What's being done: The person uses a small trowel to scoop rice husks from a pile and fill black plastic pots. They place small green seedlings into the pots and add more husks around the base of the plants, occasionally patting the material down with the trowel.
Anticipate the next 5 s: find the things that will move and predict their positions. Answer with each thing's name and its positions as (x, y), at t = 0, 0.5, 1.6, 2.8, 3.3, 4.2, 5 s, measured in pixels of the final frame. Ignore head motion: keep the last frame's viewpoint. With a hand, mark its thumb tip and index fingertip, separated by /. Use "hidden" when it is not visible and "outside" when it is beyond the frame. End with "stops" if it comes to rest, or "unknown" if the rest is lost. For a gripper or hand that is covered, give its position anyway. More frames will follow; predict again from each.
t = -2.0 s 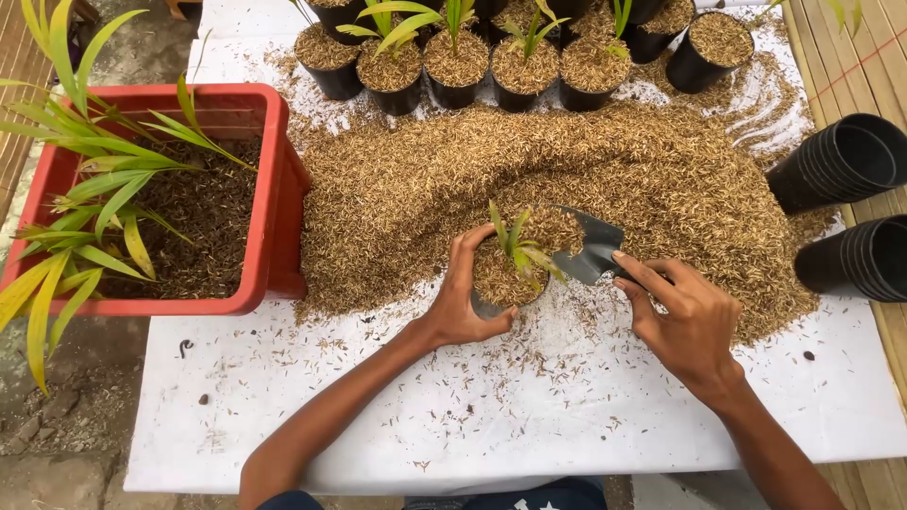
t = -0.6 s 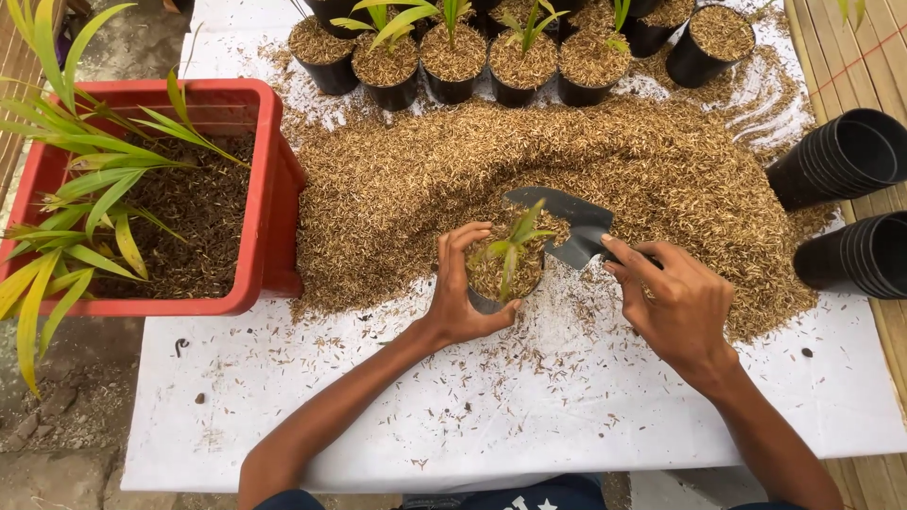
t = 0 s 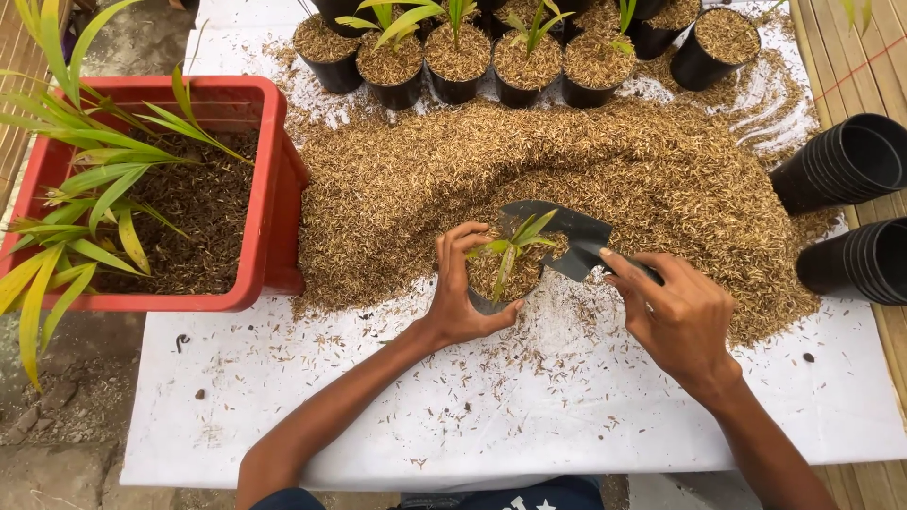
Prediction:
small dark metal trowel: (582, 245) (595, 256) (576, 299) (573, 275) (562, 261) (556, 248) (618, 266)
left hand: (521, 305)/(493, 241) (521, 309)/(499, 236) (509, 312)/(492, 239) (493, 304)/(468, 233) (496, 305)/(472, 237) (478, 294)/(474, 228) (466, 286)/(472, 232)
right hand: (613, 278)/(607, 262) (625, 294)/(622, 272) (625, 332)/(605, 309) (614, 309)/(598, 284) (605, 291)/(591, 274) (596, 279)/(582, 263) (662, 300)/(654, 272)

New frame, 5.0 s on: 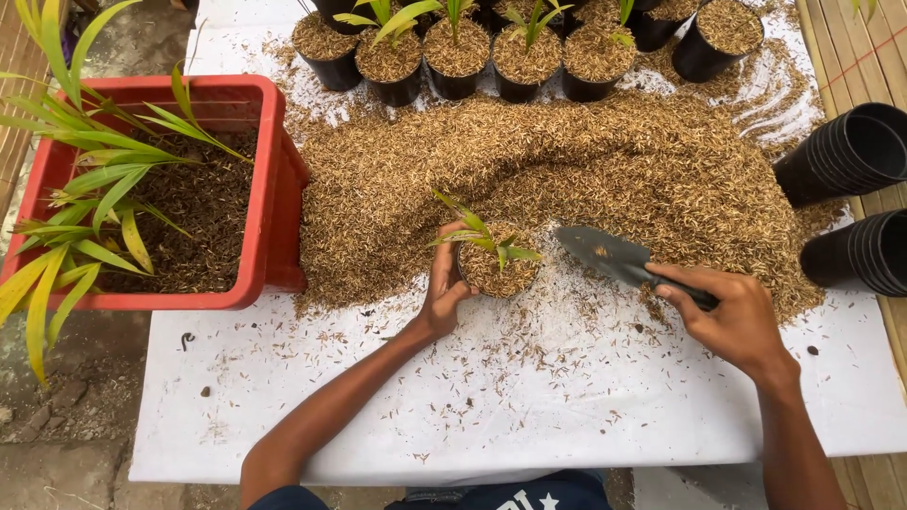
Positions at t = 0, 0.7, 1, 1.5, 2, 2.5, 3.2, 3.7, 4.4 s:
small dark metal trowel: (621, 259) (619, 235) (606, 240) (583, 243) (587, 241) (588, 242) (568, 235) (555, 223) (561, 228)
left hand: (468, 282)/(474, 227) (508, 302)/(476, 222) (518, 308)/(477, 223) (517, 309)/(485, 225) (499, 298)/(479, 236) (518, 298)/(483, 240) (513, 299)/(470, 233) (512, 300)/(472, 235) (494, 300)/(469, 232)
right hand: (666, 293)/(657, 265) (650, 261)/(647, 239) (642, 266)/(640, 245) (631, 271)/(619, 251) (637, 268)/(625, 249) (635, 270)/(624, 249) (614, 257)/(598, 241) (594, 252)/(587, 238) (604, 256)/(598, 241)

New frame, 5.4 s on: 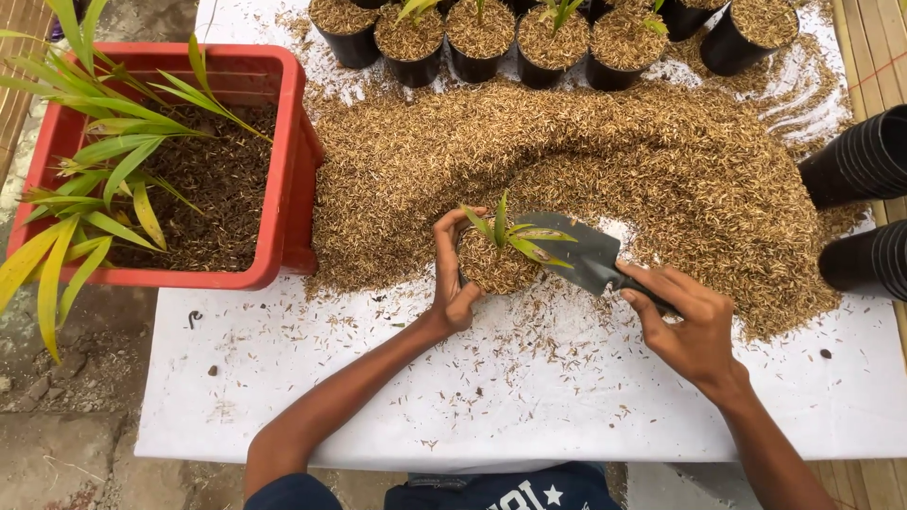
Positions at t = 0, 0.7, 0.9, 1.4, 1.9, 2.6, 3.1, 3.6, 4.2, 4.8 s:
small dark metal trowel: (590, 259) (583, 275) (583, 278) (577, 295) (574, 295) (604, 275) (573, 248) (553, 230) (608, 221) (588, 262)
left hand: (485, 289)/(468, 211) (488, 287)/(476, 209) (492, 292)/(484, 212) (498, 309)/(490, 221) (518, 312)/(491, 223) (525, 311)/(491, 222) (517, 307)/(488, 218) (486, 294)/(472, 211) (467, 290)/(455, 203) (502, 301)/(460, 215)
right hand: (625, 291)/(620, 272) (618, 304)/(615, 288) (625, 311)/(621, 298) (617, 320)/(611, 306) (619, 320)/(610, 306) (641, 304)/(634, 285) (608, 274)/(600, 261) (594, 256)/(584, 241) (644, 260)/(635, 239) (627, 285)/(616, 269)

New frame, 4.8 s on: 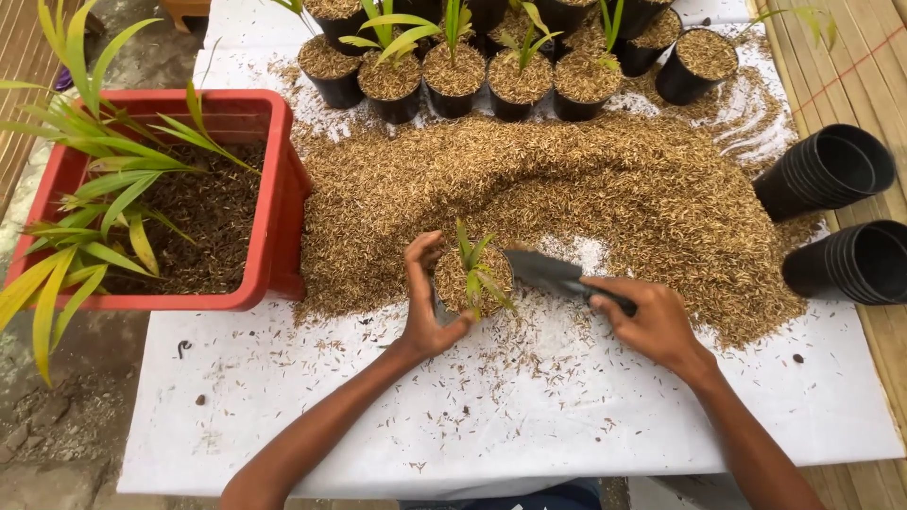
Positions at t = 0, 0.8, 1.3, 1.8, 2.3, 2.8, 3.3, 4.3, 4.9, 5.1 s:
small dark metal trowel: (561, 278) (578, 256) (561, 257) (549, 221) (575, 244) (556, 287) (554, 284) (522, 252) (506, 240) (504, 236)
left hand: (477, 314)/(436, 236) (496, 309)/(443, 232) (498, 311)/(450, 236) (497, 313)/(442, 239) (492, 310)/(440, 231) (489, 312)/(443, 229) (489, 312)/(448, 235) (471, 306)/(437, 239) (452, 301)/(429, 248) (445, 297)/(425, 248)
right hand: (598, 298)/(588, 283) (609, 283)/(612, 265) (599, 280)/(597, 264) (587, 259)/(585, 245) (619, 279)/(609, 257) (607, 310)/(594, 297) (605, 306)/(594, 295) (571, 274)/(559, 265) (555, 267)/(546, 251) (551, 260)/(543, 240)

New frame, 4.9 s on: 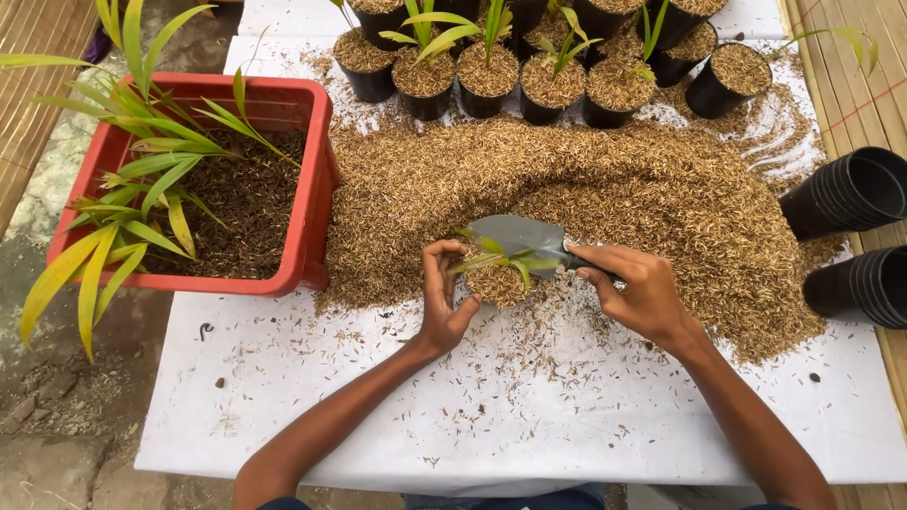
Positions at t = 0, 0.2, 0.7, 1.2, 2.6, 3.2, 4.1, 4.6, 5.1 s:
small dark metal trowel: (536, 244) (534, 240) (535, 223) (546, 225) (567, 231) (580, 219) (693, 155) (666, 148) (666, 147)
black plastic pot with seedling: (499, 275) (500, 274) (503, 271) (517, 270) (548, 275) (545, 273) (558, 279) stops
left hand: (480, 301)/(460, 247) (473, 296)/(457, 246) (465, 271)/(457, 238) (473, 247)/(470, 216) (541, 231)/(559, 229) (516, 231)/(540, 206) (569, 313)/(573, 233) (553, 314)/(563, 233) (555, 314)/(563, 236)
right hand: (584, 274)/(575, 257) (579, 266)/(573, 246) (580, 247)/(567, 221) (595, 243)/(582, 219) (624, 250)/(599, 225) (641, 232)/(622, 212) (733, 185)/(722, 164) (700, 181)/(688, 166) (692, 179)/(682, 171)

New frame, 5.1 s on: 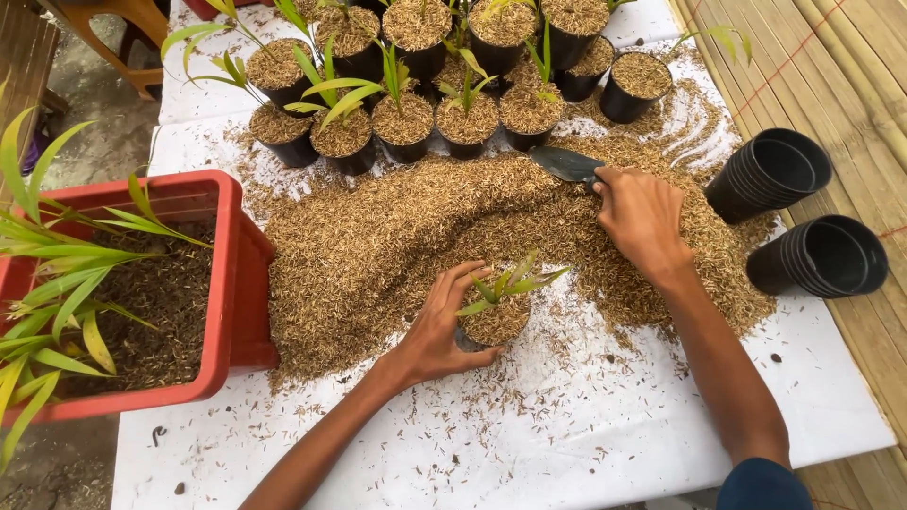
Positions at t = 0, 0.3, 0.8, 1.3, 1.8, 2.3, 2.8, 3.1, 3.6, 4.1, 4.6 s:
small dark metal trowel: (578, 167) (579, 165) (599, 170) (734, 162) (644, 137) (624, 122) (636, 134) (635, 134) (634, 148) (645, 164) (708, 153)
black plastic pot with seedling: (492, 316) (495, 314) (499, 310) (584, 172) (650, 53) (623, 65) (624, 76) (626, 82) (616, 104) stops
left hand: (500, 354)/(492, 275) (504, 351)/(495, 275) (511, 349)/(495, 277) (606, 210)/(571, 131) (660, 75)/(646, 3) (644, 86)/(625, 11) (650, 97)/(617, 26) (642, 106)/(622, 45) (629, 131)/(606, 58) (628, 125)/(594, 61) (621, 123)/(603, 73)
right hand: (608, 194)/(599, 187) (608, 191)/(601, 183) (637, 195)/(625, 191) (780, 189)/(767, 169) (677, 163)/(665, 146) (649, 141)/(633, 124) (673, 151)/(650, 135) (659, 152)/(643, 131) (681, 163)/(660, 157) (698, 185)/(675, 175) (753, 192)/(731, 180)

